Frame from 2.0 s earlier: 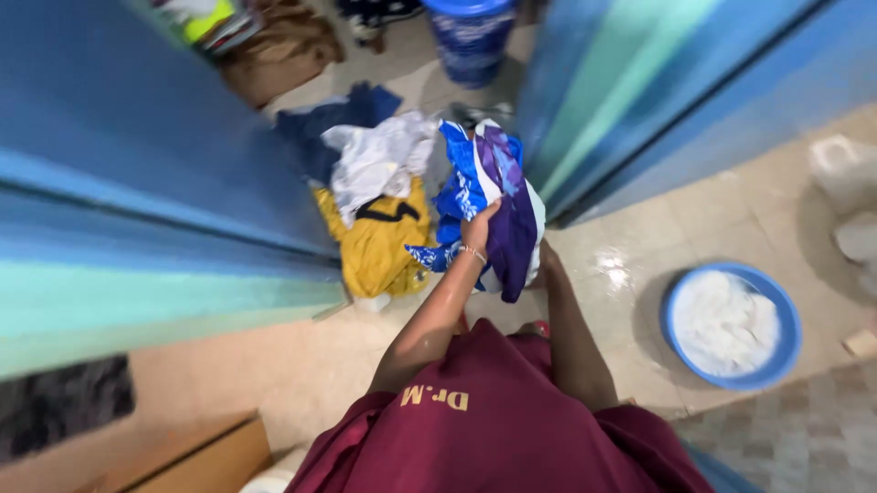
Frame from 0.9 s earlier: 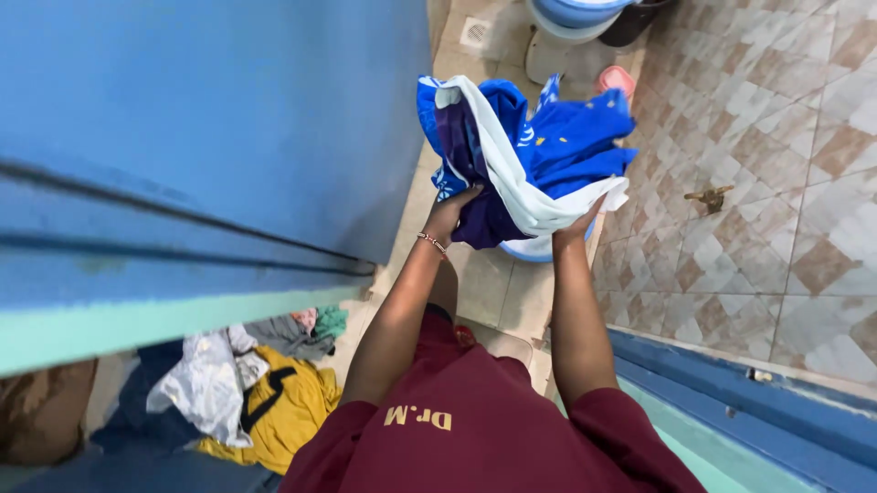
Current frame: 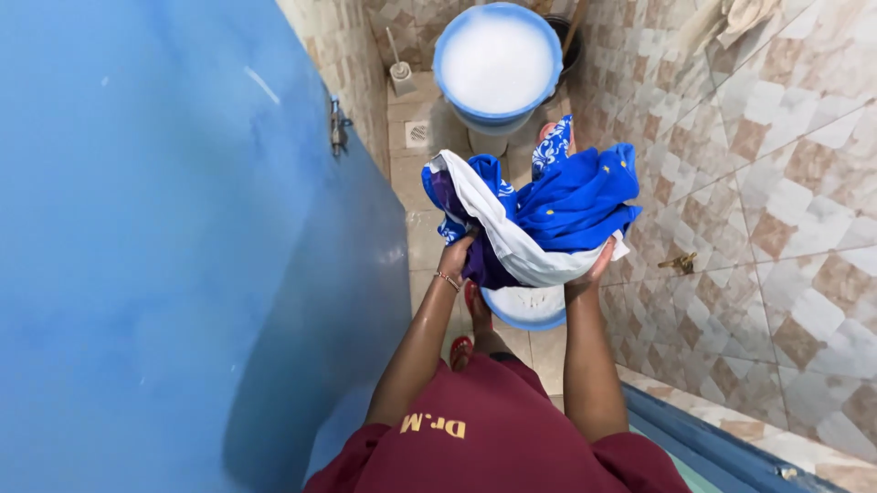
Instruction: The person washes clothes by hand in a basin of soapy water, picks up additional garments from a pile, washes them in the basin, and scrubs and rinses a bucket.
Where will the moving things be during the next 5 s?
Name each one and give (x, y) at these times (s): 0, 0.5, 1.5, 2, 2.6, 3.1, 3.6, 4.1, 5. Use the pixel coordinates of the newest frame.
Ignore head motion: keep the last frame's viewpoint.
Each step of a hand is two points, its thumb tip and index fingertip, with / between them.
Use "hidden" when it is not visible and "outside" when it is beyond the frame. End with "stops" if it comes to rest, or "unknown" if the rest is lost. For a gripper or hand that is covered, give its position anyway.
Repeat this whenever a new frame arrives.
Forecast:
bundle of blue, purple and white clothes: (534, 212) (529, 143) (508, 202) (525, 290) (519, 277) (528, 275) (523, 279) (537, 282) (530, 279)
left hand: (474, 230)/(481, 227) (447, 135)/(470, 139) (472, 222)/(459, 207) (498, 306)/(477, 277) (506, 289)/(495, 263) (508, 289)/(503, 263) (507, 297)/(505, 275) (507, 298)/(502, 275) (510, 303)/(503, 267)
right hand: (612, 229)/(592, 202) (593, 151)/(568, 135) (525, 226)/(525, 205) (540, 328)/(549, 317) (519, 282)/(531, 268) (531, 275)/(533, 273) (519, 267)/(523, 253) (517, 278)/(524, 267) (519, 279)/(528, 274)

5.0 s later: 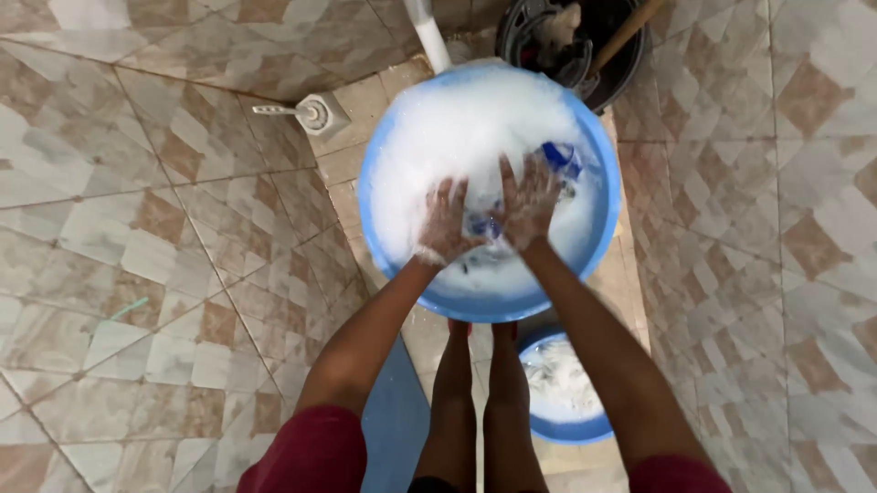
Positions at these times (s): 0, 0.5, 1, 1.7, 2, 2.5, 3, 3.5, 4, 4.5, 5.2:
bundle of blue, purple and white clothes: (514, 199) (515, 211) (516, 224) (481, 242) (501, 366) (476, 335) (482, 244) (464, 248) (506, 207) (469, 235) (463, 221)
left hand: (488, 253)/(461, 191) (487, 226)/(477, 212) (469, 225)/(457, 213) (433, 222)/(455, 218) (491, 290)/(504, 265) (388, 253)/(387, 216) (436, 231)/(443, 228) (456, 233)/(470, 247) (512, 246)/(506, 265) (454, 216)/(443, 227) (434, 225)/(434, 220)
right hand: (495, 202)/(508, 188) (512, 188)/(526, 183) (507, 227)/(517, 229) (513, 265)/(500, 295) (538, 374)/(581, 321) (533, 297)/(538, 290) (461, 262)/(481, 246) (474, 286)/(480, 293) (544, 202)/(558, 181) (508, 211)/(496, 216) (510, 207)/(502, 209)

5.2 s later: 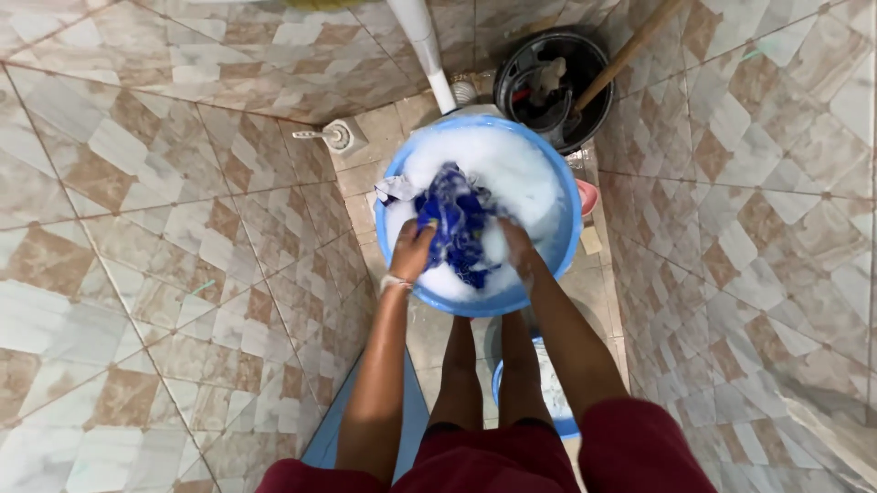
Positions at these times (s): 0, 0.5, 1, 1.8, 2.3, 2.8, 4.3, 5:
bundle of blue, purple and white clothes: (456, 226) (472, 233) (483, 213) (470, 219) (484, 226) stops
wooden-handled mop with black ring: (625, 55) (625, 55) (625, 55) (625, 55) (625, 55) (625, 55) (625, 55) outside
left hand: (434, 227)/(435, 224) (474, 235)/(478, 225) (439, 191)/(469, 206) (460, 220)/(462, 220) (415, 246)/(424, 231) (350, 232)/(373, 223) (417, 202)/(430, 192) (406, 225)/(415, 216)
right hand: (493, 217)/(488, 218) (506, 270)/(498, 272) (477, 257)/(474, 236) (511, 263)/(502, 264) (611, 307)/(599, 312) (747, 334)/(725, 329) (701, 114)/(713, 96) outside

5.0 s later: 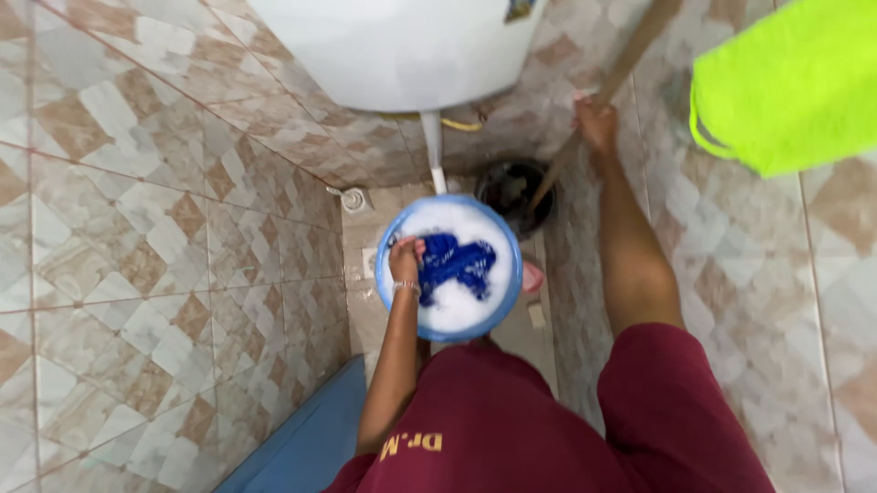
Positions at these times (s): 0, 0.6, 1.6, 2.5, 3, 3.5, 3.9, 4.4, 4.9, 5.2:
wooden-handled mop with black ring: (595, 112) (614, 283) outside (574, 486) outside outside outside outside (249, 321) (227, 291)
black bucket: (515, 196) (522, 202) (511, 330) (487, 359) (495, 347) stops
beige rag: (510, 189) (516, 202) (512, 329) hidden hidden hidden (498, 334) stops
left hand: (409, 237)/(414, 234) (462, 254)/(468, 252) (503, 414)/(511, 411) (508, 476)/(518, 445) outside/(556, 485) outside outside outside (256, 308)/(261, 306) (237, 281)/(244, 280)
right hand: (581, 98)/(581, 111) (578, 258)/(574, 275) (563, 470)/(553, 481) (526, 475)/(522, 492) outside (481, 466)/(516, 444) (482, 463)/(483, 449) (443, 439)/(440, 432) (425, 414)/(421, 410) (428, 387)/(423, 384)

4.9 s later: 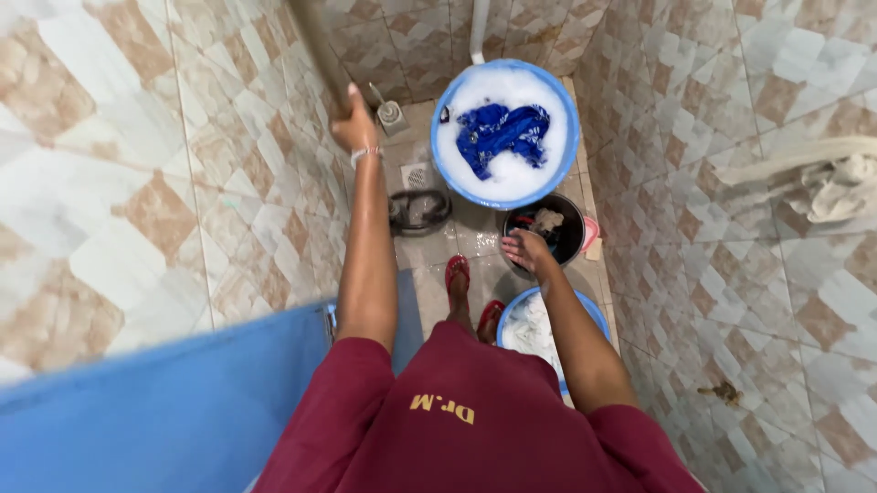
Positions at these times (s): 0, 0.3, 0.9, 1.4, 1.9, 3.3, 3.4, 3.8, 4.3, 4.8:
wooden-handled mop with black ring: (345, 112) (326, 107) (309, 66) (335, 25) (363, 55) stops
dark perforated strainer basket: hidden hidden hidden hidden hidden (540, 235) (541, 237) (540, 239) (526, 244) (505, 255)
beige rag: (547, 220) (547, 220) (547, 220) (547, 220) (547, 220) (553, 231) (553, 238) (559, 243) (541, 242) (522, 258)
red and black scrub brush: hidden hidden hidden hidden hidden (530, 226) (530, 230) (528, 236) (512, 241) (492, 252)
left hand: (355, 87)/(353, 102) (331, 70)/(333, 82) (293, 10)/(271, 26) outside (482, 120)/(485, 122) (531, 248)/(526, 250) (532, 250)/(526, 252) (520, 255)/(520, 253) (510, 249)/(509, 247) (495, 254)/(498, 252)
right hand: (512, 225)/(506, 229) (512, 202)/(505, 206) (511, 182)/(502, 186) (525, 175)/(515, 178) (595, 217)/(584, 216) (545, 240)/(550, 239) (545, 246)/(546, 243) (553, 245)/(564, 241) (552, 243)/(549, 244) (538, 234)/(545, 230)

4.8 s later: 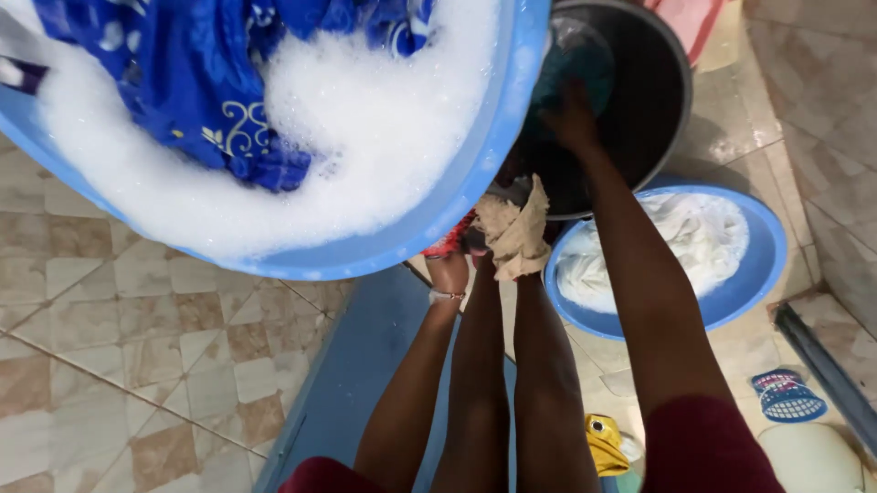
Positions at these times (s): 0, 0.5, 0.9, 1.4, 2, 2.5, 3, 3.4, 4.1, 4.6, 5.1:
dark perforated strainer basket: (480, 226) (444, 258) (384, 364) outside outside outside hidden hidden hidden hidden hidden
beige rag: (515, 230) (478, 262) (446, 372) outside outside outside hidden hidden outside hidden outside
red and black scrub brush: (449, 237) (408, 268) (359, 376) outside outside outside hidden outside hidden hidden hidden
teal cloth: (573, 79) (534, 126) (570, 175) (326, 277) outside stops
left hand: (458, 239)/(464, 228) (423, 282)/(425, 271) (369, 405)/(360, 390) outside outside outside unknown
right hand: (540, 103)/(551, 84) (546, 146)/(543, 152) (535, 331)/(530, 309) outside outside unknown

